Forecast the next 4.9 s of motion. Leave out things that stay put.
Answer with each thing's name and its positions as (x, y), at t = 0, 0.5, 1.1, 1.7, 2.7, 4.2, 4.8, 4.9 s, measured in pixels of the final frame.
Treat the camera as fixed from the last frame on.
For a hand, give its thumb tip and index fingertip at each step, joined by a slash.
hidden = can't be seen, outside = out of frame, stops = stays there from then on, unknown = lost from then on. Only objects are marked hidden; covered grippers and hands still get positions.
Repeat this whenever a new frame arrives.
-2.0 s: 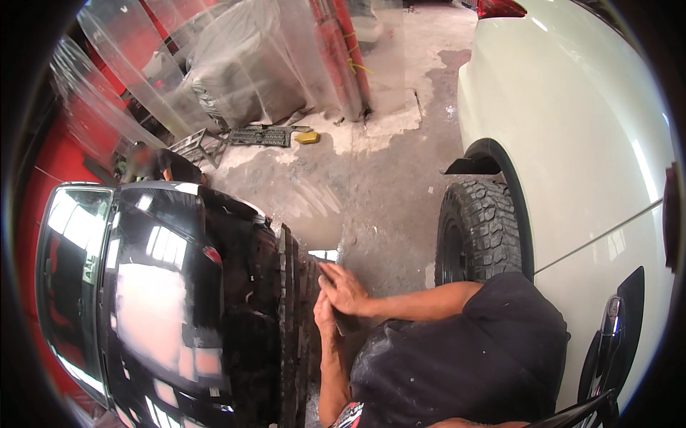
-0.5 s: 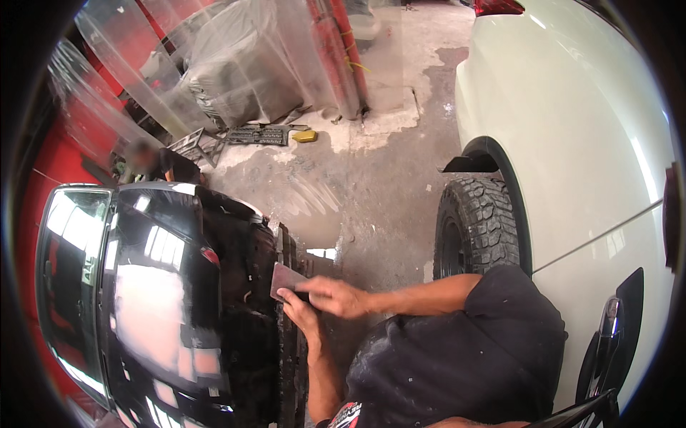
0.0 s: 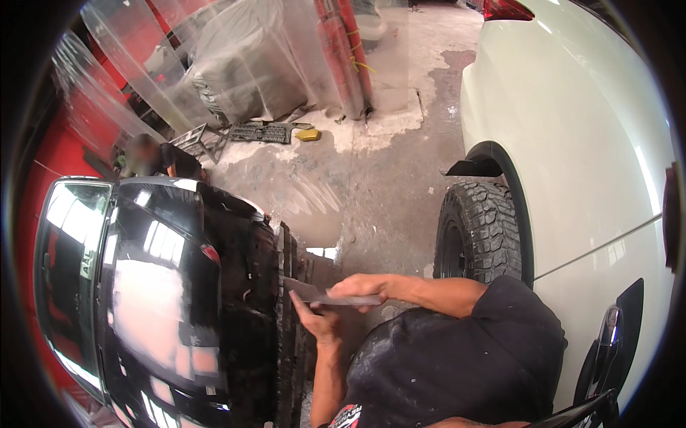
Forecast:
grey metal putty spreader with rounded corners: (305, 292) (300, 280) (312, 281) hidden (288, 294) (288, 302) (334, 273) (340, 267)
dark metal putty spreader with square corners: (348, 301) (324, 293) (315, 311) (315, 290) (336, 299) (302, 264) (343, 256) (349, 254)
left hand: (314, 297)/(304, 291) (288, 285)/(301, 270) (283, 290)/(306, 268) (294, 285)/(300, 278) (292, 290)/(288, 281) (286, 303)/(286, 296) (328, 275)/(343, 278) (328, 268)/(348, 276)
right hand: (332, 293)/(332, 300) (330, 297)/(320, 281) (322, 326)/(305, 298) (321, 305)/(307, 278) (327, 293)/(316, 283) (313, 283)/(311, 272) (336, 263)/(334, 243) (345, 257)/(336, 246)

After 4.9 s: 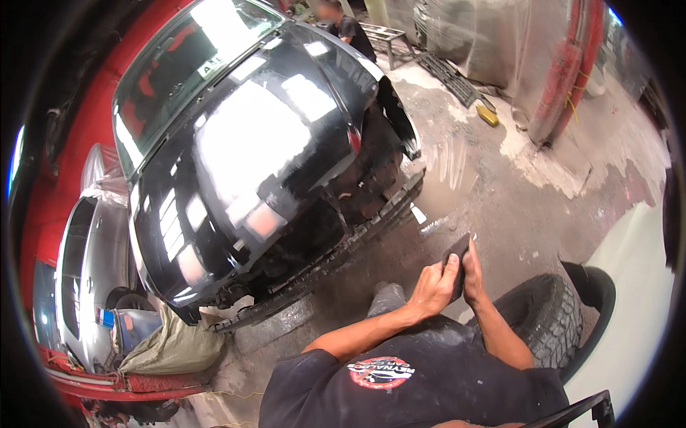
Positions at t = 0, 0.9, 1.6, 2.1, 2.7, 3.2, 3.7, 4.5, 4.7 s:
grey metal putty spreader with rounded corners: (457, 260) (496, 139) (461, 108) (454, 130) (479, 98) (488, 111) (468, 97) (465, 83) (466, 86)
dark metal putty spreader with square corners: (467, 254) hidden (478, 102) (486, 86) (505, 99) (493, 112) (481, 85) (489, 102) (479, 85)
left hand: (451, 252)/(452, 270) (492, 113)/(494, 140) (456, 95)/(459, 113) (445, 121)/(440, 125) (457, 92)/(472, 86) (478, 102)/(475, 102) (457, 93)/(467, 92) (470, 80)/(469, 90) (499, 89)/(486, 68)
right hand: (467, 256)/(460, 235) (505, 144)/(497, 141) (490, 106)/(468, 101) (494, 91)/(486, 84) (510, 107)/(494, 90) (479, 90)/(471, 92) (489, 91)/(475, 84) (485, 85)/(478, 94) (477, 83)/(470, 91)

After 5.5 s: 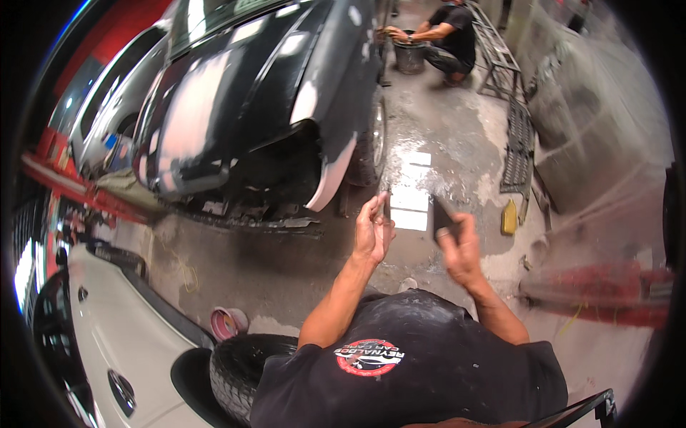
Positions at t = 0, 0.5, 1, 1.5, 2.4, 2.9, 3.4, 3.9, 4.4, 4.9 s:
grey metal putty spreader with rounded corners: (386, 212) (403, 213) (401, 212) (395, 228) (377, 240) (385, 220) (403, 210) (425, 241) (363, 213) (406, 220)
dark metal putty spreader with square corners: (443, 219) (389, 255) (396, 238) (383, 270) (409, 222) (386, 220) (409, 208) (428, 198) (472, 230) (408, 223)
left hand: (375, 202)/(390, 189) (367, 192)/(420, 196) (382, 199)/(415, 200) (365, 205)/(408, 204) (365, 236)/(367, 229) (364, 201)/(393, 204) (406, 222)/(402, 207) (427, 256)/(418, 227) (374, 220)/(360, 206) (394, 202)/(405, 192)
right hand: (442, 232)/(447, 213) (391, 275)/(384, 237) (395, 252)/(396, 216) (401, 293)/(372, 262) (406, 210)/(405, 201) (384, 228)/(380, 206) (411, 196)/(404, 203) (431, 208)/(420, 204) (458, 216)/(450, 209) (407, 241)/(407, 211)

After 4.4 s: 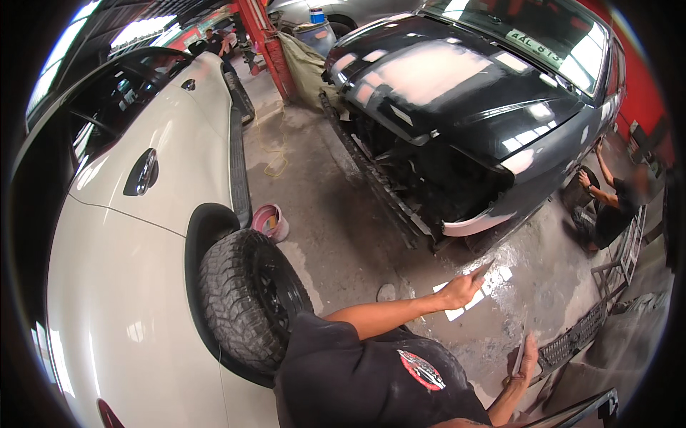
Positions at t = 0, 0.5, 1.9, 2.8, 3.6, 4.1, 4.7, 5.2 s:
grey metal putty spreader with rounded corners: (481, 271) (499, 305) (497, 309) (502, 333) (431, 334) (417, 272) (478, 268) (507, 329)
dark metal putty spreader with square corners: (520, 354) (509, 309) (506, 312) (507, 340) (496, 348) (515, 357) (509, 353) (532, 314)
left hand: (484, 283)/(482, 264) (509, 286)/(515, 287) (500, 288)/(506, 302) (491, 340)/(518, 319) (454, 323)/(445, 334) (420, 268)/(423, 265) (474, 264)/(479, 256) (507, 332)/(514, 323)
right hand: (525, 337)/(522, 327) (496, 319)/(515, 301) (491, 324)/(506, 308) (521, 330)/(507, 321) (506, 345)/(506, 340) (522, 352)/(523, 348) (497, 367)/(508, 347) (539, 317)/(538, 303)

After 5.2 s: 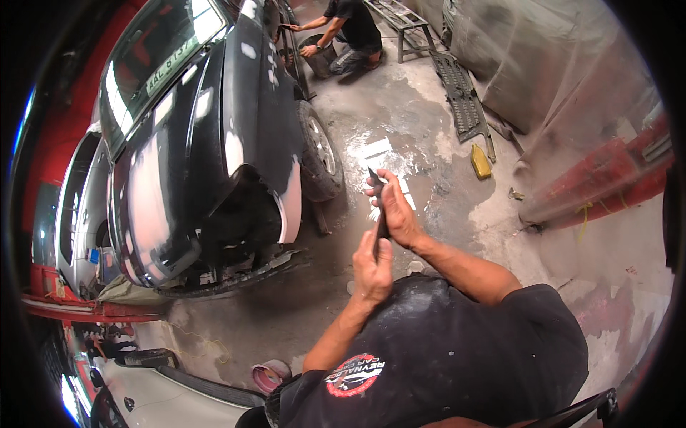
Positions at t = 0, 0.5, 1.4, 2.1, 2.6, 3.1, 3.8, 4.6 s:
grey metal putty spreader with rounded corners: (381, 231) (350, 213) (377, 233) (314, 240) (346, 251) (359, 244) (339, 230) (344, 213)
dark metal putty spreader with square corners: (377, 190) (370, 230) (381, 201) (385, 215) (355, 269) (353, 299) (349, 287) (351, 230)
left hand: (381, 236)/(380, 217) (343, 213)/(362, 212) (378, 227)/(381, 227) (295, 231)/(292, 221) (334, 235)/(364, 224) (325, 229)/(370, 218) (312, 229)/(340, 205) (341, 217)/(352, 209)
right hand: (379, 190)/(373, 175) (371, 238)/(365, 212) (378, 202)/(377, 187) (393, 232)/(376, 201) (377, 284)/(342, 255) (370, 313)/(339, 286) (369, 298)/(339, 272) (358, 245)/(356, 212)

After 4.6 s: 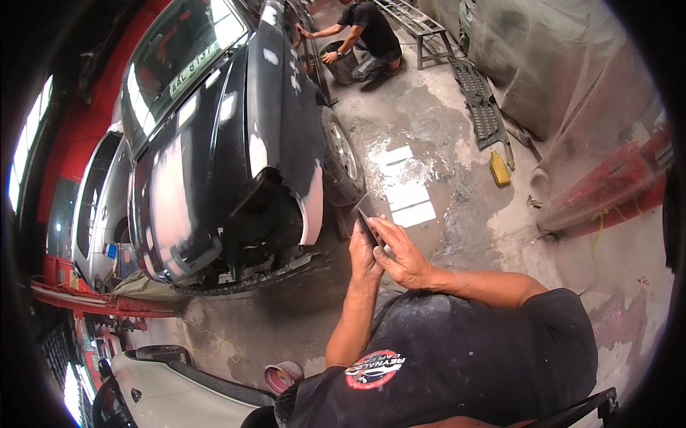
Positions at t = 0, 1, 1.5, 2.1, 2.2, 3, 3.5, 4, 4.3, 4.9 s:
grey metal putty spreader with rounded corners: (364, 216) (362, 234) (352, 224) (398, 297) (385, 303) (341, 326) (247, 320) (254, 314) stops
dark metal putty spreader with square corners: (371, 232) (409, 240) (442, 233) (429, 193) (436, 194) (361, 269) (293, 298) (265, 286) (268, 289) (270, 293)
left hand: (362, 220)/(373, 212) (373, 239)/(359, 223) (351, 222)/(348, 224) (401, 272)/(403, 274) (401, 295)/(398, 296) (335, 312)/(345, 305) (237, 321)/(240, 314) (244, 313)/(247, 305) (246, 305)/(251, 298) (250, 310)/(253, 303)
right hand: (377, 246)/(376, 215) (408, 211)/(398, 213) (431, 219)/(422, 212) (428, 212)/(421, 192) (441, 199)/(434, 181) (371, 271)/(357, 265) (300, 303)/(290, 294) (275, 290)/(264, 285) (276, 292)/(265, 286) (280, 297)/(268, 291)

